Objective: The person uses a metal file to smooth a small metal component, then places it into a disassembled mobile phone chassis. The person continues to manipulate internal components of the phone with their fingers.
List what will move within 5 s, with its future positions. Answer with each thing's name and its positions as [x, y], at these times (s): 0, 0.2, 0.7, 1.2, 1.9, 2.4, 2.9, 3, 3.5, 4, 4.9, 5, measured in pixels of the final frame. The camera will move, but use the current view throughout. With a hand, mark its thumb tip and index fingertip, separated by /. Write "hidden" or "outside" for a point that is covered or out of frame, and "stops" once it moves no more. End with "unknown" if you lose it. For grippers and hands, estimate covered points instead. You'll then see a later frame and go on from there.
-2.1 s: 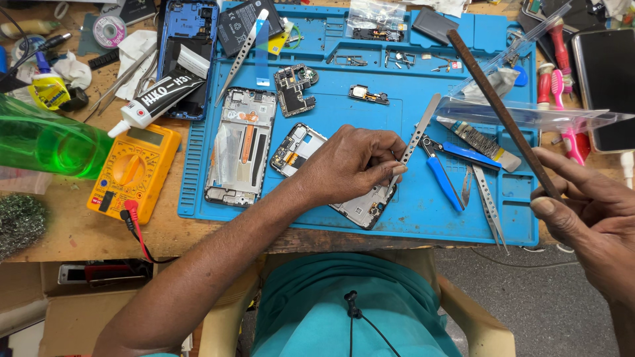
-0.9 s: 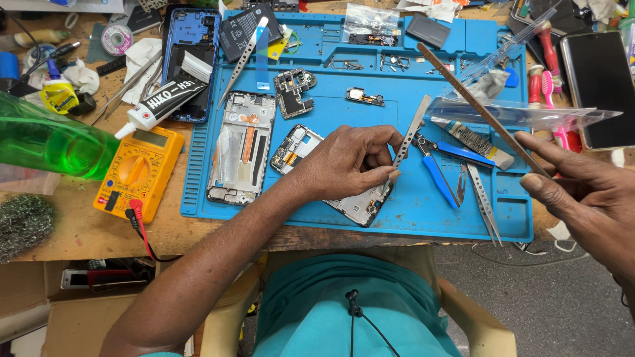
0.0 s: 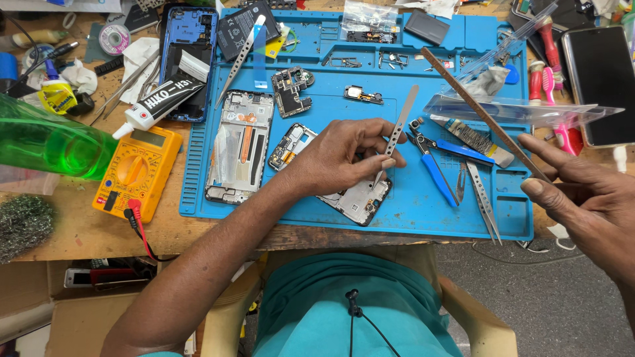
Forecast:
long rusty metal file: [485, 115] [486, 117] [485, 120] [482, 123] [479, 121] [453, 117] [482, 116] [483, 117] [479, 120] [477, 117] [518, 122] [523, 124]
perforated steel tweezers: [396, 135] [399, 131] [398, 138] [407, 135] [407, 141] [397, 157] [415, 137] [417, 134] [419, 134] [420, 135] [424, 140] [422, 144]
left hand: [391, 162]/[398, 144] [394, 170]/[395, 145] [398, 178]/[393, 148] [400, 175]/[403, 143] [398, 173]/[407, 140] [393, 186]/[397, 160] [405, 168]/[410, 145] [400, 162]/[409, 145] [400, 164]/[408, 151] [402, 169]/[410, 152] stops
right hand: [524, 190]/[527, 148] [525, 191]/[528, 148] [525, 195]/[527, 151] [520, 195]/[528, 150] [518, 196]/[520, 154] [497, 188]/[493, 150] [520, 190]/[523, 152] [520, 188]/[519, 148] [516, 191]/[517, 151] [516, 190]/[516, 152] [532, 199]/[535, 161] [538, 198]/[545, 162]

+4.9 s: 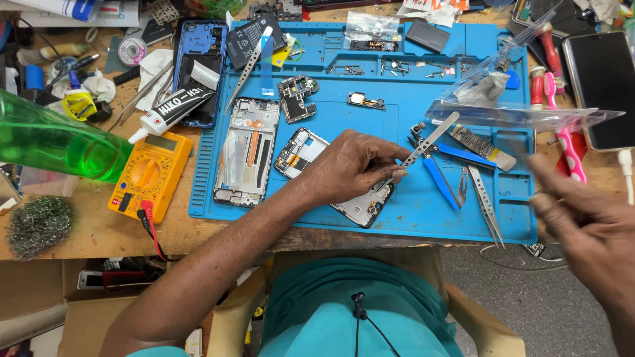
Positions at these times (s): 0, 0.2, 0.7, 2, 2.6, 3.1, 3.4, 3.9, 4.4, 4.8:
long rusty metal file: [516, 129] [521, 131] [494, 136] [511, 118] [538, 128] [559, 124] [537, 131] [503, 142] [473, 152] [477, 153]
perforated steel tweezers: [422, 148] [420, 152] [421, 153] [426, 165] [425, 164] [423, 166] stops
left hand: [402, 176]/[411, 159] [403, 177]/[411, 159] [401, 181]/[411, 163] [401, 187]/[407, 176] [402, 187]/[408, 174] [399, 189]/[408, 174] stops
right hand: [534, 204]/[535, 166] [540, 203]/[545, 167] [541, 196]/[546, 159] [529, 208]/[540, 172] [549, 218]/[559, 181] [523, 229]/[523, 191] [546, 210]/[551, 178] [514, 223]/[515, 191] [515, 233]/[514, 192] [514, 237]/[513, 197]

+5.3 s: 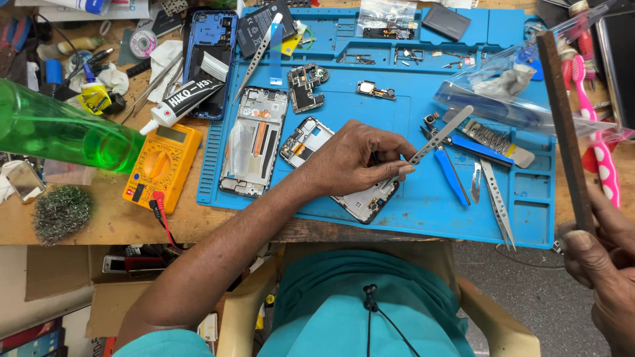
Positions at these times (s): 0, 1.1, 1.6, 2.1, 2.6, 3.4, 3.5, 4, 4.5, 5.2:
long rusty metal file: [566, 131] [530, 127] [568, 108] [561, 111] [585, 124] outside outside outside [334, 166] [33, 133]
perforated steel tweezers: [433, 144] [433, 148] [437, 141] [434, 146] [430, 141] hidden hidden hidden [199, 254] [87, 300]
phone chassis with black flex cable: [339, 171] [339, 171] [339, 171] [339, 171] [339, 171] [352, 166] [352, 168] [349, 157] [258, 285] [151, 282]
left hand: [409, 172]/[412, 162] [408, 175]/[421, 157] [413, 170]/[423, 154] [409, 170]/[421, 154] [407, 167]/[412, 155] [340, 197]/[370, 141] [337, 196]/[367, 139] [353, 149]/[357, 129] [213, 281]/[223, 263] [117, 302]/[124, 280]
right hand: [572, 233]/[577, 189] [554, 213]/[563, 172] [590, 210]/[597, 170] [565, 213]/[570, 176] [585, 217]/[595, 179] outside outside outside [384, 187]/[375, 148] [85, 152]/[16, 128]

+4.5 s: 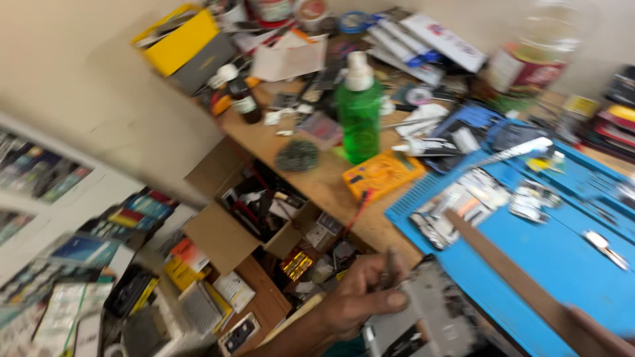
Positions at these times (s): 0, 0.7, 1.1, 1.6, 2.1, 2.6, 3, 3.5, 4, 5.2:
long rusty metal file: [511, 276] [286, 121] [330, 142] stops
perforated steel tweezers: [391, 270] [247, 239] [323, 231] [446, 218] [506, 255] [478, 257] [456, 233] [469, 237] [492, 270] [446, 244]
phone chassis with black flex cable: [422, 327] [299, 261] [362, 249] [471, 244] [529, 293] [523, 316] [517, 307] [538, 306] stops
small phone camera module: outside outside outside outside outside outside [613, 293] [571, 308] [527, 324] [515, 255]
left hand: [399, 297]/[398, 289] [271, 258]/[279, 245] [352, 256]/[344, 224] [468, 247]/[460, 219] [530, 284]/[516, 256] [501, 302]/[492, 283] [476, 268]/[467, 251] [489, 270]/[488, 267] [519, 324]/[522, 316] [470, 269]/[470, 264]
right hand: [553, 327]/[553, 285] [304, 148]/[282, 114] [453, 275]/[447, 234] outside outside outside outside/[632, 290] [608, 296]/[595, 279] [545, 342]/[536, 311] [528, 258]/[524, 252]

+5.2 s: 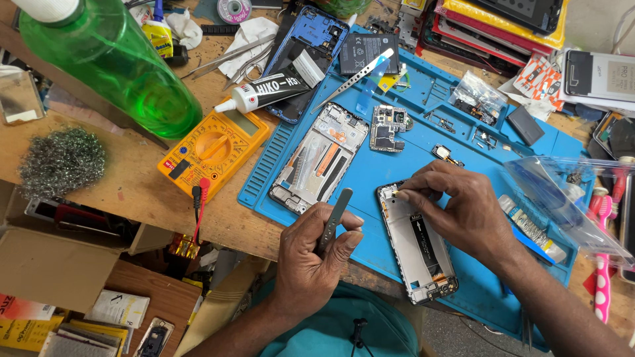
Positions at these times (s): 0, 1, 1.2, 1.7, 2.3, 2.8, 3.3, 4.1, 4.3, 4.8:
perforated steel tweezers: [332, 224] [340, 228] [342, 228] [341, 203] [488, 218] [450, 246] stops
phone chassis with black flex cable: [417, 241] [417, 241] [417, 241] [417, 241] [417, 241] [424, 252] [448, 246] [460, 257] [455, 253] [498, 209]
small phone camera module: [395, 193] [391, 192] [391, 193] [386, 197] [386, 197] [388, 205] [414, 197] hidden hidden hidden
left hand: [359, 235]/[358, 226] [364, 238]/[361, 226] [365, 238]/[361, 226] [352, 233]/[366, 230] [396, 223]/[396, 181] [402, 223]/[396, 192] [423, 210]/[431, 195] [429, 218]/[447, 204] [433, 202]/[452, 193] [505, 128]/[519, 132]
right hand: [407, 196]/[403, 189] [402, 199]/[393, 187] [404, 199]/[395, 189] [443, 210]/[438, 192] [506, 272]/[515, 248] [405, 301]/[453, 249] [416, 287]/[484, 252] [458, 232]/[461, 222] [455, 219]/[458, 208] [522, 160]/[534, 143]

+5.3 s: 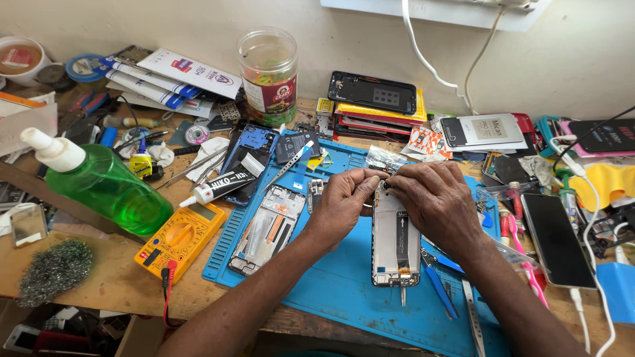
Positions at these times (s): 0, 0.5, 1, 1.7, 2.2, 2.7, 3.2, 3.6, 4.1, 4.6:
left hand: [379, 178]/[393, 181] [376, 178]/[389, 180] [378, 179]/[392, 180] [376, 179]/[388, 180] [380, 185]/[388, 181] [378, 183]/[386, 180] [388, 190]/[389, 189] [374, 184]/[382, 178] [375, 184]/[380, 178] [374, 184]/[377, 178]
right hand: [392, 192]/[393, 179] [387, 195]/[389, 180] [390, 193]/[391, 180] [386, 194]/[389, 181] [390, 195]/[392, 184] [420, 185]/[422, 175] [399, 198]/[397, 186] [396, 199]/[394, 183] [392, 199]/[389, 183] [395, 200]/[387, 185]

